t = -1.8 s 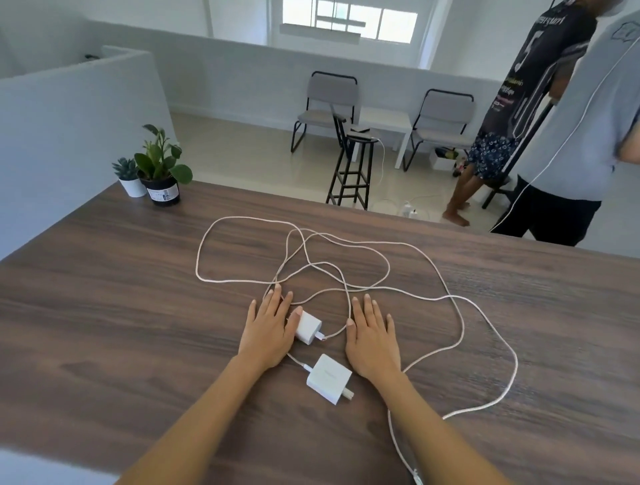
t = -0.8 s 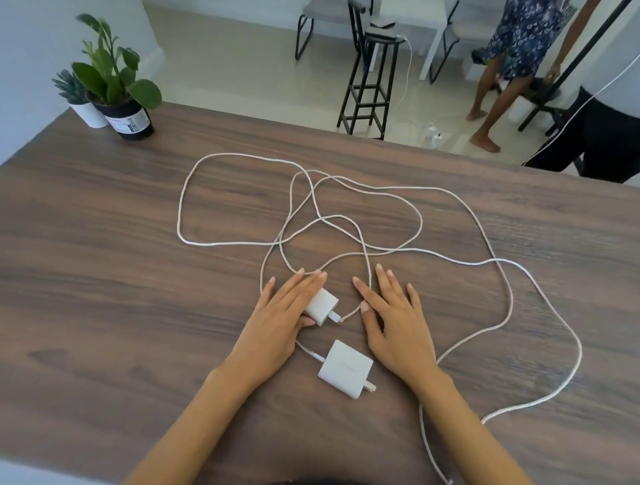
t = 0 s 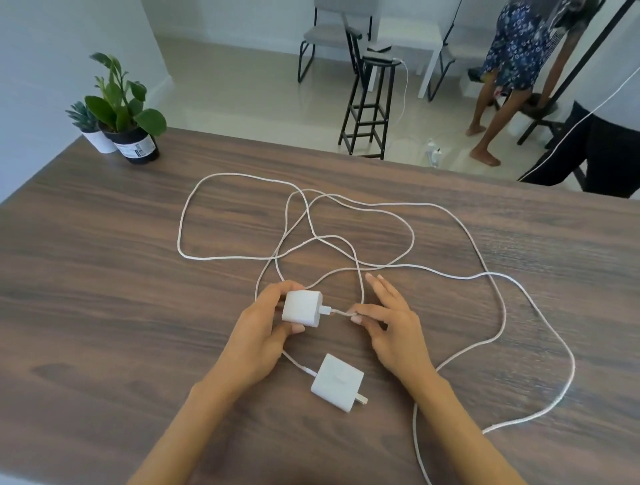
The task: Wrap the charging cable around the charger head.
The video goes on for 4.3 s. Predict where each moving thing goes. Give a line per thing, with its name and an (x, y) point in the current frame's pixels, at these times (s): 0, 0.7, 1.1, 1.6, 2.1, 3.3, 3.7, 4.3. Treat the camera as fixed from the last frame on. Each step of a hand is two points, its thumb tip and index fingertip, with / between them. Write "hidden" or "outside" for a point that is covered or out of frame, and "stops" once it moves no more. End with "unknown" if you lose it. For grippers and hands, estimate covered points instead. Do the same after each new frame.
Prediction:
small white charger head: (302, 308) (300, 271) (300, 253) (337, 249) (362, 288) (378, 271) (359, 241) (351, 227)
white charging cable: (318, 238) (354, 261) (369, 255) (365, 301) (392, 267) (406, 327) (369, 279) (367, 292)
left hand: (294, 324)/(302, 291) (303, 292)/(294, 260) (301, 275)/(292, 243) (339, 275)/(325, 232) (353, 312)/(359, 265) (372, 299)/(372, 249) (361, 268)/(348, 222) (352, 247)/(339, 208)
right hand: (355, 315)/(345, 306) (406, 271)/(404, 271) (418, 280)/(413, 275) (378, 303)/(372, 303) (395, 265)/(393, 264) (393, 252)/(386, 249) (374, 278)/(363, 279) (376, 302)/(362, 293)

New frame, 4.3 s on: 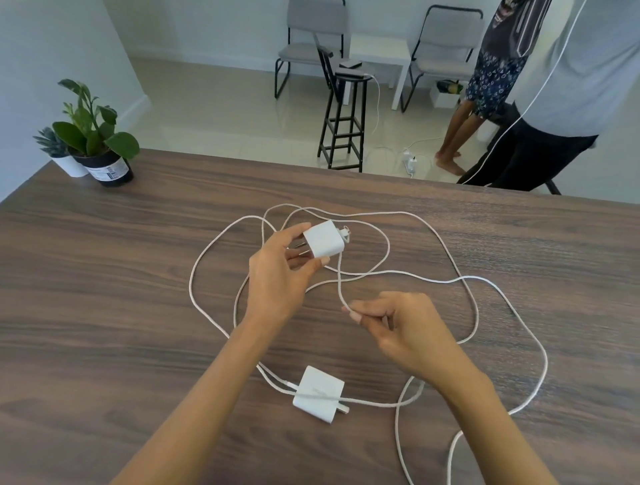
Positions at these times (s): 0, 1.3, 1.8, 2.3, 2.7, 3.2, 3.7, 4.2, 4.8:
small white charger head: (324, 240) (339, 231) (320, 248) (297, 231) (320, 261) (342, 263) (312, 243) (332, 276) (343, 278)
white charging cable: (345, 302) (369, 277) (360, 296) (357, 283) (370, 260) (418, 371) (350, 290) (425, 373) (413, 362)
left hand: (325, 259)/(311, 223) (339, 262)/(332, 212) (322, 271)/(311, 228) (303, 248)/(289, 220) (322, 283)/(311, 246) (341, 293)/(331, 247) (312, 265)/(299, 228) (327, 297)/(329, 256) (340, 305)/(335, 257)
right hand: (352, 311)/(338, 303) (358, 279)/(350, 285) (384, 264)/(348, 281) (363, 292)/(358, 284) (374, 264)/(373, 256) (356, 269)/(349, 265) (357, 298)/(345, 298) (371, 270)/(359, 280) (359, 272)/(350, 277)

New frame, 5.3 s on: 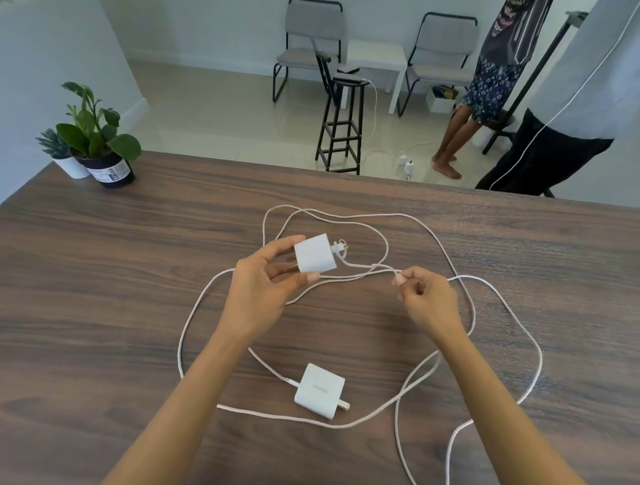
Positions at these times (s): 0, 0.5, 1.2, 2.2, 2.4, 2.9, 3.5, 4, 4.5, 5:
small white charger head: (315, 254) (295, 269) (324, 266) (290, 280) (239, 268) (293, 294) (300, 296) (293, 302) (301, 298) (313, 295)
white charging cable: (390, 269) (406, 298) (394, 338) (403, 290) (454, 295) (413, 313) (366, 311) (418, 318) (378, 324) (384, 333)
left hand: (316, 279)/(305, 238) (292, 289)/(288, 252) (319, 288)/(318, 246) (285, 303)/(289, 267) (237, 291)/(239, 256) (287, 316)/(288, 279) (296, 317)/(294, 283) (290, 321)/(288, 286) (299, 319)/(296, 282) (308, 318)/(310, 277)
right hand: (404, 282)/(395, 289) (424, 301)/(418, 298) (366, 281)/(336, 297) (414, 287)/(412, 288) (467, 291)/(469, 291) (424, 309)/(423, 311) (357, 293)/(363, 285) (336, 274)/(339, 267) (355, 283)/(363, 281) (352, 302)/(349, 301)

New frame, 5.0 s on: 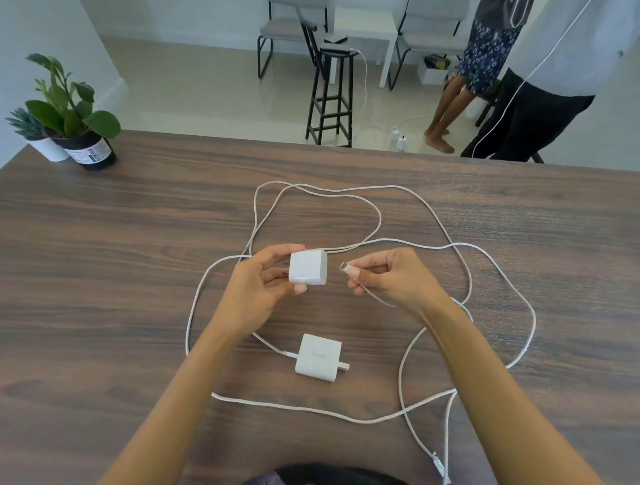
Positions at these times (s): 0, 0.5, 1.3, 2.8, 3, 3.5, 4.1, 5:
small white charger head: (308, 267) (317, 271) (322, 268) (296, 238) (303, 242) (318, 256) (341, 274) (323, 241)
white charging cable: (380, 301) (381, 302) (384, 291) (348, 256) (336, 270) (346, 268) (368, 299) (350, 262)
left hand: (304, 290)/(304, 249) (311, 294)/(317, 251) (313, 291)/(321, 248) (300, 250)/(283, 227) (309, 261)/(293, 227) (319, 279)/(312, 241) (337, 297)/(339, 249) (321, 256)/(323, 221)
right hand: (347, 272)/(344, 271) (342, 277)/(342, 282) (345, 272)/(350, 272) (357, 259)/(353, 259) (347, 269)/(334, 268) (347, 264)/(333, 265) (349, 241)/(353, 242) (349, 267)/(338, 267)

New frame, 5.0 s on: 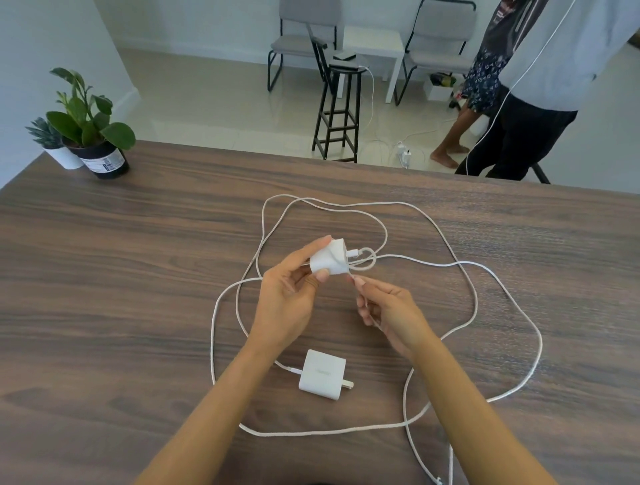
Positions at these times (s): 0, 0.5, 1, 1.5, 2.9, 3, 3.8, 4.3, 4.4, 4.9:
small white charger head: (330, 258) (322, 237) (332, 262) (345, 273) (357, 272) (356, 273) (323, 220) (334, 243) (339, 252) (369, 272)
white charging cable: (356, 278) (329, 299) (361, 274) (374, 286) (378, 297) (388, 296) (344, 271) (352, 263) (394, 302) (381, 275)
left hand: (328, 272)/(331, 238) (317, 250)/(313, 221) (324, 276)/(330, 243) (341, 284)/(347, 249) (343, 287)/(359, 249) (344, 289)/(358, 248) (327, 236)/(312, 206) (332, 264)/(323, 224) (335, 273)/(331, 229) (359, 299)/(360, 248)
right hand: (355, 283)/(343, 283) (349, 320)/(322, 300) (371, 251)/(355, 256) (354, 248)/(351, 246) (363, 226)/(364, 224) (358, 230)/(359, 230) (347, 276)/(345, 274) (353, 260)/(345, 262) (354, 252)/(348, 252) (373, 224)/(369, 216)

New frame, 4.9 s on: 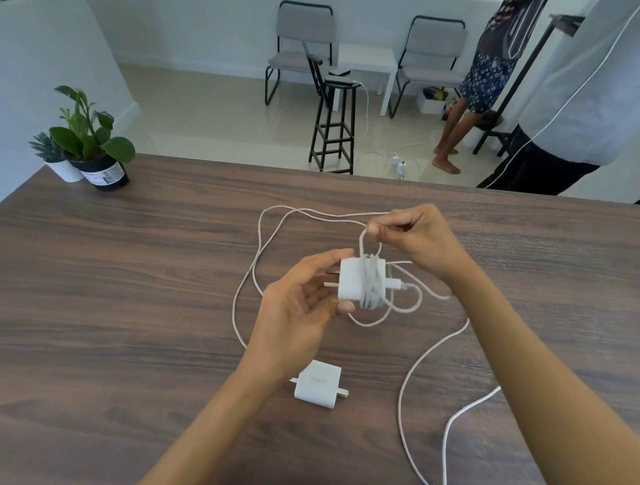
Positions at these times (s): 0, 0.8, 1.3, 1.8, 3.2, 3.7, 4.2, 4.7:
small white charger head: (361, 280) (312, 238) (352, 273) (313, 221) (371, 292) (327, 229) (325, 228) (346, 255)
white charging cable: (374, 283) (332, 271) (360, 274) (316, 266) (380, 294) (337, 233) (335, 232) (354, 258)
left hand: (352, 306)/(352, 256) (316, 258)/(299, 222) (340, 299)/(340, 249) (314, 239)/(295, 208) (353, 318)/(354, 269) (326, 257)/(309, 216) (325, 250)/(308, 215) (344, 276)/(331, 236)
right hand: (366, 234)/(362, 226) (346, 282)/(340, 282) (351, 227)/(349, 221) (321, 292)/(317, 289) (363, 200)/(362, 192) (339, 265)/(341, 267) (349, 262)/(340, 258) (346, 232)/(336, 236)

